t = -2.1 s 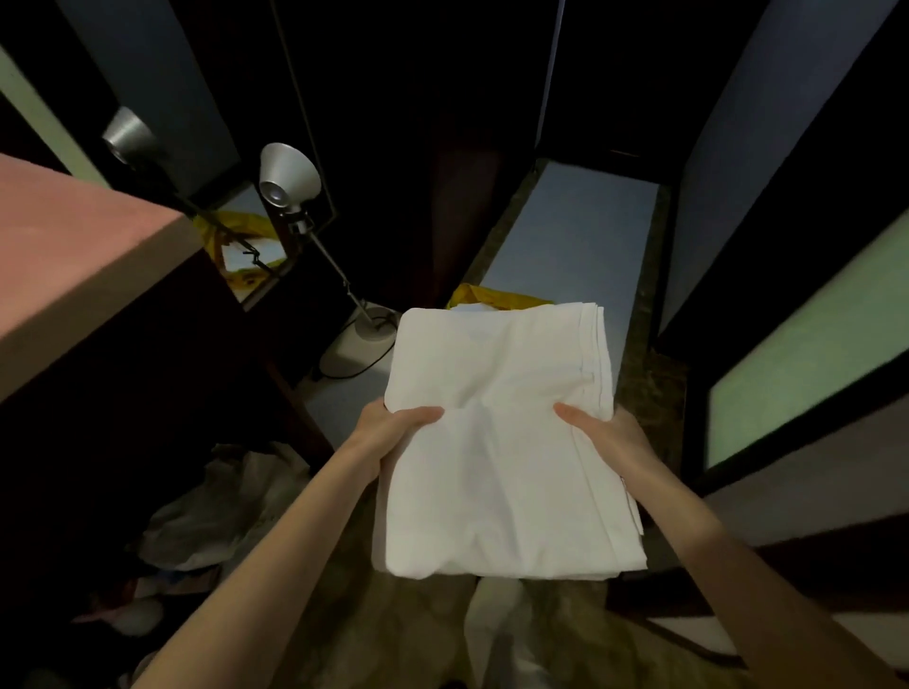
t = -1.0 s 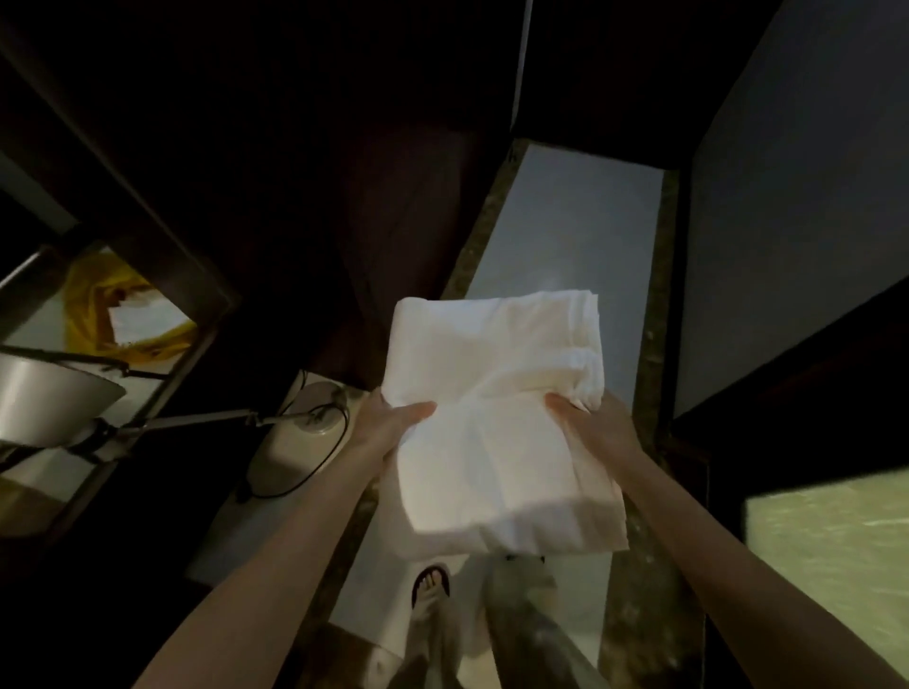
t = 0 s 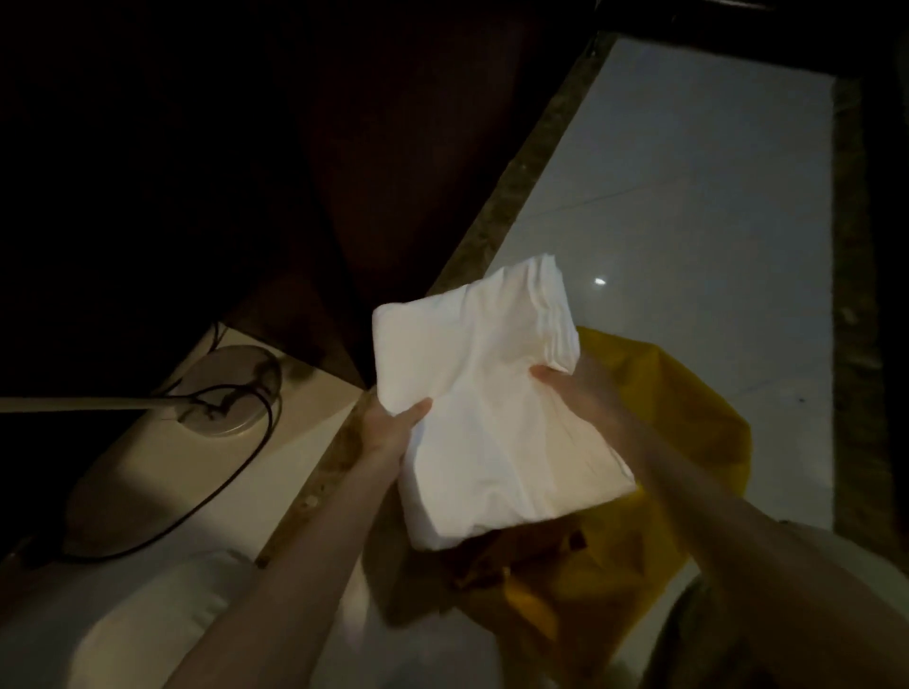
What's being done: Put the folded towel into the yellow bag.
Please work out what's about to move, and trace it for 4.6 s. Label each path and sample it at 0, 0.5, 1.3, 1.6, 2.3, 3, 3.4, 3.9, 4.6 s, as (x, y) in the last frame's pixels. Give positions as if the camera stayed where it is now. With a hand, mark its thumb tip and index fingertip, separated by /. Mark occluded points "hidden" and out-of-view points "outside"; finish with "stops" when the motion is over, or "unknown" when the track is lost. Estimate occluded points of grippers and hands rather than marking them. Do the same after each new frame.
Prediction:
folded white towel: (490, 402) (491, 446) (477, 425) (474, 425) (476, 427) (478, 426) (477, 424) (484, 431) (478, 433)
yellow drawstring bag: (611, 504) (611, 504) (598, 473) (595, 463) (596, 471) (598, 459) (608, 455) (607, 442) (600, 432)
left hand: (432, 402)/(399, 393) (446, 438)/(403, 431) (544, 395)/(546, 371) (528, 401)/(528, 389) (541, 398)/(533, 381) (542, 390)/(530, 366) (539, 389)/(528, 372) (529, 332)/(513, 310) (520, 377)/(518, 359)
right hand: (534, 369)/(556, 355) (524, 413)/(553, 397) unknown

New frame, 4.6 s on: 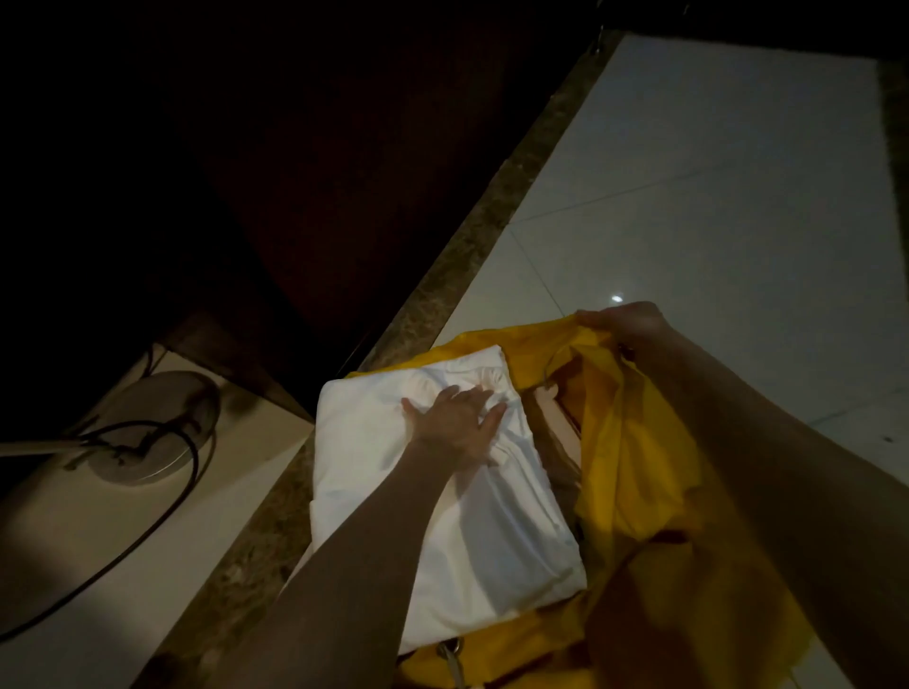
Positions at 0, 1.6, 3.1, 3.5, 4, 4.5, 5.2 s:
folded white towel: (443, 490) (456, 528) (453, 542) (460, 555) (464, 554) (468, 538) (467, 534)
yellow drawstring bag: (604, 511) (608, 474) (583, 502) (603, 535) (613, 538) (608, 516) (603, 516)
left hand: (499, 412)/(499, 388) (389, 402)/(380, 421) (380, 397)/(374, 381) (493, 389)/(496, 400) (499, 381)/(500, 388) (483, 370)/(483, 390) (479, 361)/(494, 391)
right hand: (571, 315)/(593, 323) (423, 403)/(419, 382) (415, 416)/(421, 423) (521, 389)/(532, 369) (537, 367)/(547, 356) (553, 341)/(554, 346) (499, 353)/(505, 340)

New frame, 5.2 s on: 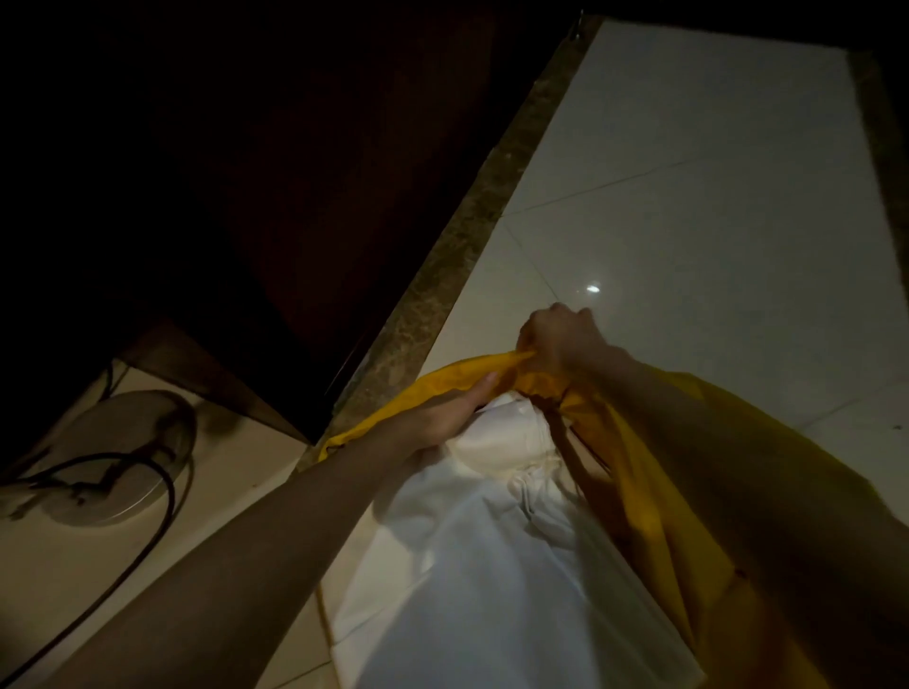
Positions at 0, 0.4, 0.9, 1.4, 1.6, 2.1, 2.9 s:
folded white towel: (497, 565) (497, 567) (495, 573) (499, 580) (496, 599) (504, 617) (504, 617)
yellow drawstring bag: (639, 533) (637, 529) (627, 520) (656, 545) (653, 571) (693, 653) (693, 663)
left hand: (496, 369)/(509, 400) (495, 369)/(508, 401) (487, 370)/(491, 386) (532, 351)/(536, 385) (559, 369)/(567, 385) (708, 528)/(707, 535) (719, 496)/(701, 502)
right hand: (514, 359)/(518, 344) (527, 362)/(531, 353) (529, 294)/(529, 296) (557, 366)/(604, 378) (575, 450)/(641, 448) (662, 449)/(695, 449) (805, 502)/(753, 524)

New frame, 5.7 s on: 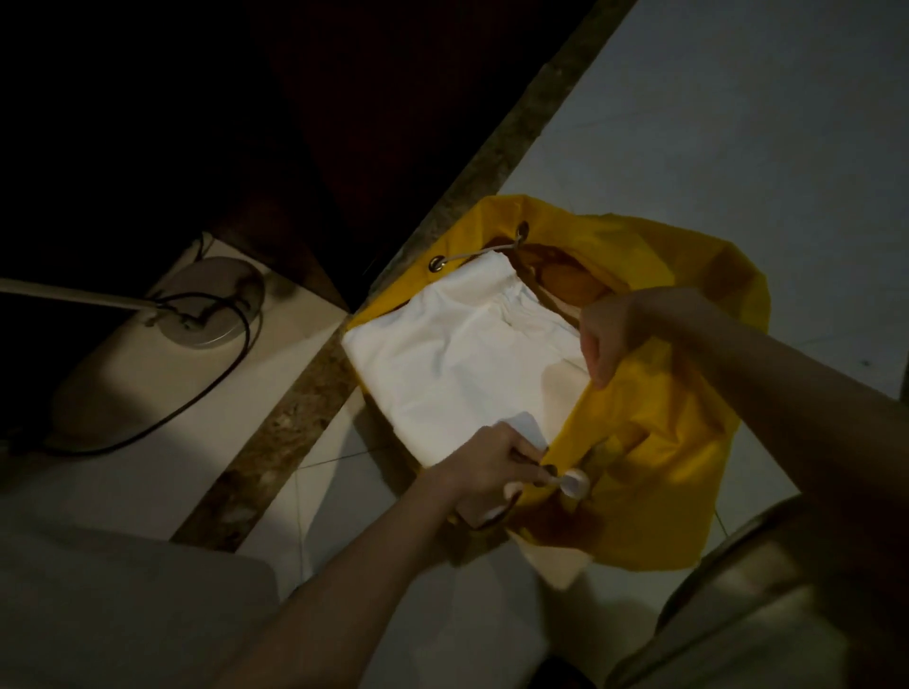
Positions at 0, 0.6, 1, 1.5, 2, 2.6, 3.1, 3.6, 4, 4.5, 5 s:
folded white towel: (469, 369) (469, 369) (446, 367) (444, 364) (448, 355) (450, 341) (469, 339) (493, 347) (485, 340) (505, 326) (504, 329)
yellow drawstring bag: (589, 384) (563, 375) (548, 368) (555, 369) (553, 362) (550, 354) (548, 360) (541, 358) (537, 355) (551, 331) (557, 335)
left hand: (546, 475)/(542, 473) (387, 382)/(393, 407) (348, 376)/(393, 406) (373, 380)/(379, 397) (367, 380)/(387, 384) (360, 357)/(384, 353) (364, 351)/(382, 341) (362, 367)/(381, 357) (371, 362)/(393, 358) (395, 366)/(402, 406) (482, 304)/(463, 311)
right hand: (605, 389)/(606, 381) (420, 383)/(417, 356) (402, 434)/(375, 382) (399, 413)/(400, 377) (382, 388)/(393, 364) (396, 361)/(399, 343) (417, 341)/(415, 324) (429, 340)/(422, 317) (432, 379)/(429, 346) (472, 372)/(465, 355) (562, 379)/(554, 347)

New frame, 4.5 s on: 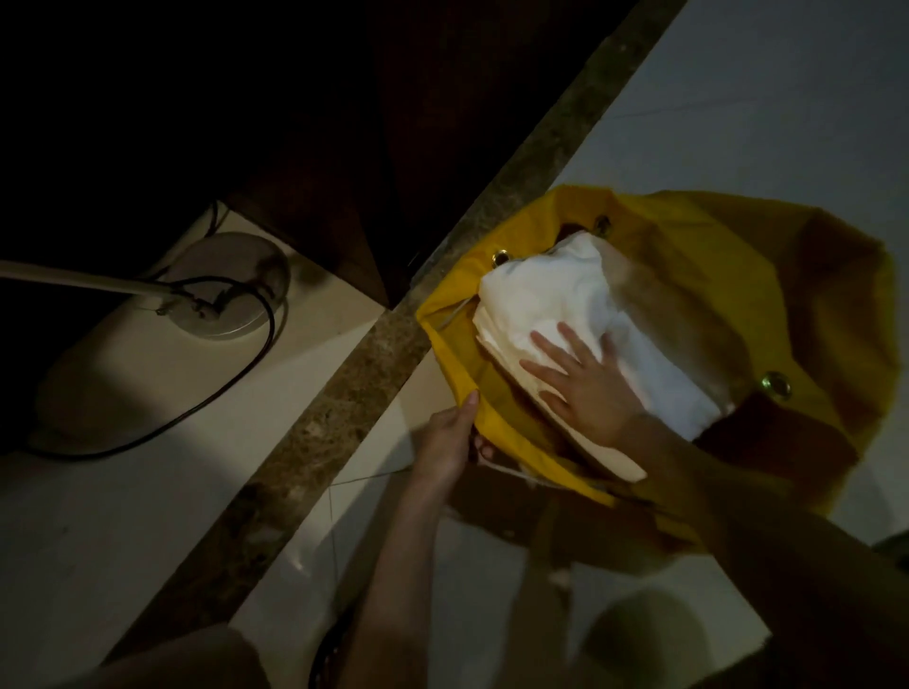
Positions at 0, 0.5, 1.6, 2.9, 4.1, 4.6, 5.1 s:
folded white towel: (596, 348) (607, 357) (625, 357) stops
yellow drawstring bag: (660, 362) (667, 367) (678, 370) (689, 373) (667, 376) (650, 380) (646, 379)
left hand: (473, 388)/(483, 438) (598, 329)/(559, 331) (782, 443)/(759, 439) (728, 439)/(715, 453) (542, 242)/(541, 266) (571, 214)/(578, 245) (623, 195)/(632, 236)
right hand: (547, 395)/(533, 371) (674, 420)/(657, 379) (838, 388)/(765, 401) (778, 415)/(829, 458) (664, 272)/(693, 236) (663, 198)/(684, 216) (681, 178)/(681, 195)

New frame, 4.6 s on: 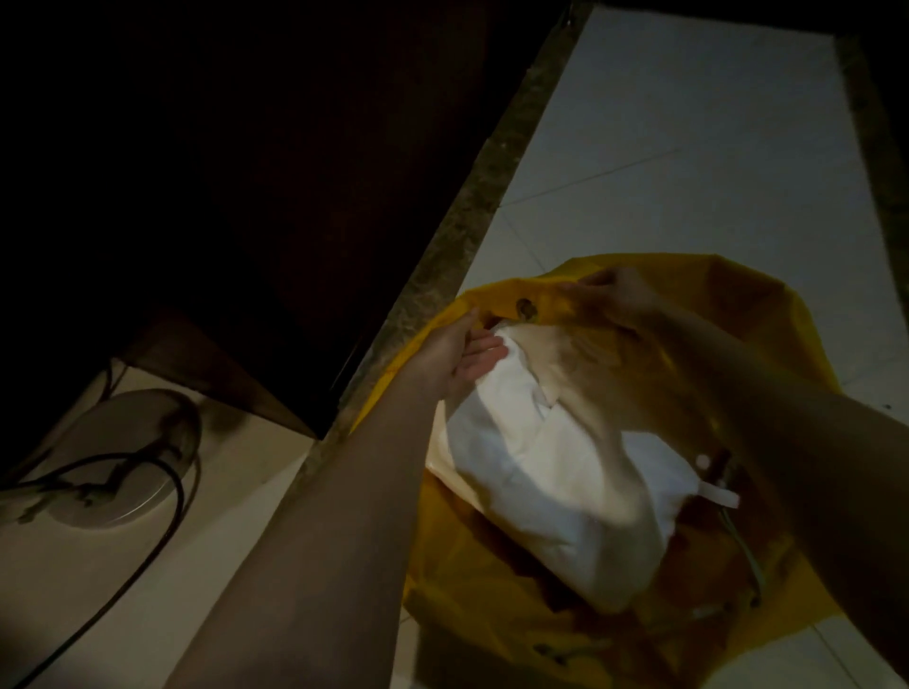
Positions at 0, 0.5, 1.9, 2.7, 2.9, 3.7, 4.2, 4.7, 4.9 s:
yellow drawstring bag: (604, 469) (599, 471) (604, 471) (615, 476) (616, 479) (623, 487) (632, 476) (654, 475) (641, 481)
left hand: (478, 313)/(494, 339) (520, 288)/(543, 322) (506, 282)/(527, 320) (459, 181)/(500, 254) (465, 172)/(482, 206) (562, 258)/(567, 268) (583, 240)/(575, 277) (636, 277)/(629, 254) (607, 276)/(596, 282)
right hand: (560, 282)/(583, 299) (569, 264)/(574, 280) (571, 261)/(582, 278) (576, 263)/(578, 270) (561, 249)/(550, 254) (702, 171)/(655, 228) (644, 356)/(669, 335) (699, 274)/(730, 285) (708, 279)/(728, 298)

